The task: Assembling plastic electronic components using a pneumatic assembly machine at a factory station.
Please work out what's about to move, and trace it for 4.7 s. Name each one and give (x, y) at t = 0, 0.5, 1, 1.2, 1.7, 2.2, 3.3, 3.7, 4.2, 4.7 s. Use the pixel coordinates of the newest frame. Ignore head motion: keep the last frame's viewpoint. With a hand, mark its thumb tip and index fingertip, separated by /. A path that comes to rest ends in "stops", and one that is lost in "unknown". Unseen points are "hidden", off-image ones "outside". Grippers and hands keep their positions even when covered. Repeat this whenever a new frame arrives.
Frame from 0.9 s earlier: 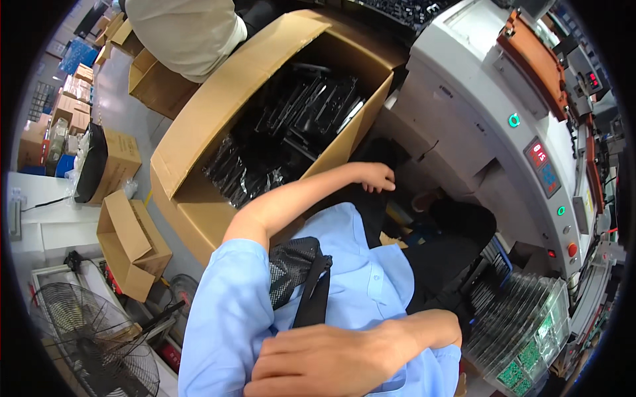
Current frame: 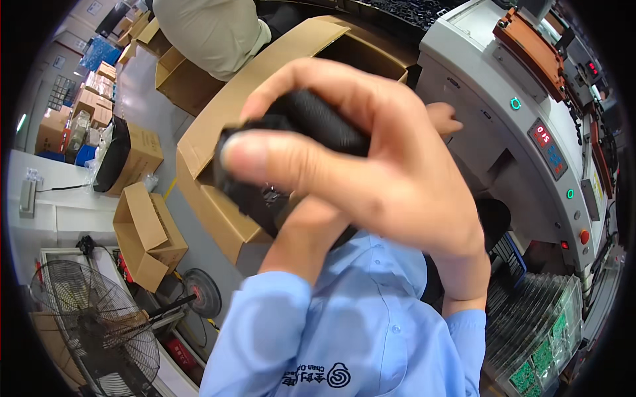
black mesh pouch with strap: (333, 226) (378, 188) (268, 170) (232, 176) (253, 189) (268, 194) (274, 201) (276, 203) (261, 217) (274, 196)
left hand: (454, 142)/(448, 135) (326, 203)/(339, 187) (193, 180)/(219, 153) (153, 166)/(164, 148) (233, 181)/(236, 170) (253, 199)/(260, 185) (325, 135)/(329, 126) (271, 182)/(267, 180) (287, 200)/(283, 201) (311, 132)/(311, 120)
right hand: (252, 164)/(264, 140) (336, 95)/(340, 75) (148, 46)/(182, 45) (168, 54)/(185, 58) (287, 148)/(290, 141) (306, 183)/(292, 175) (435, 237)/(431, 229) (427, 227)/(422, 221) (421, 230)/(416, 225) (418, 224)/(414, 219)

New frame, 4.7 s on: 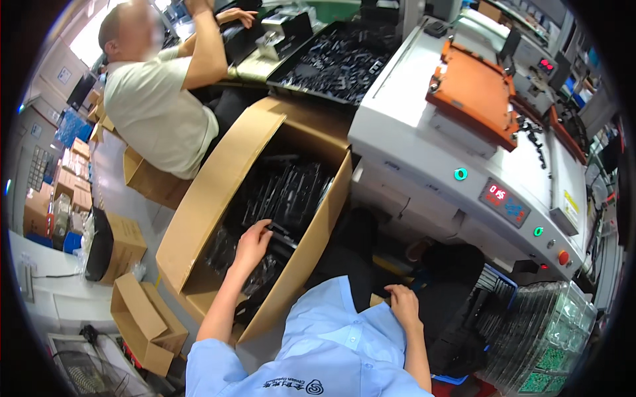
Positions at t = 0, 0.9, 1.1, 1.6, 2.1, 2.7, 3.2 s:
black plastic housing panel: hidden (269, 174) (320, 198) (387, 272) (388, 260) stops
left hand: (272, 237)/(270, 224) (229, 165)/(216, 153) (277, 172)/(282, 164) (387, 226)/(391, 232) (393, 222)/(397, 228) (394, 223)/(397, 227) (390, 213)/(398, 222)
right hand: (394, 293)/(389, 290) (436, 265)/(437, 257) (493, 239)/(497, 229) (517, 156)/(522, 156) (418, 252)/(424, 249) (409, 250)/(415, 246) (410, 252)/(410, 250)

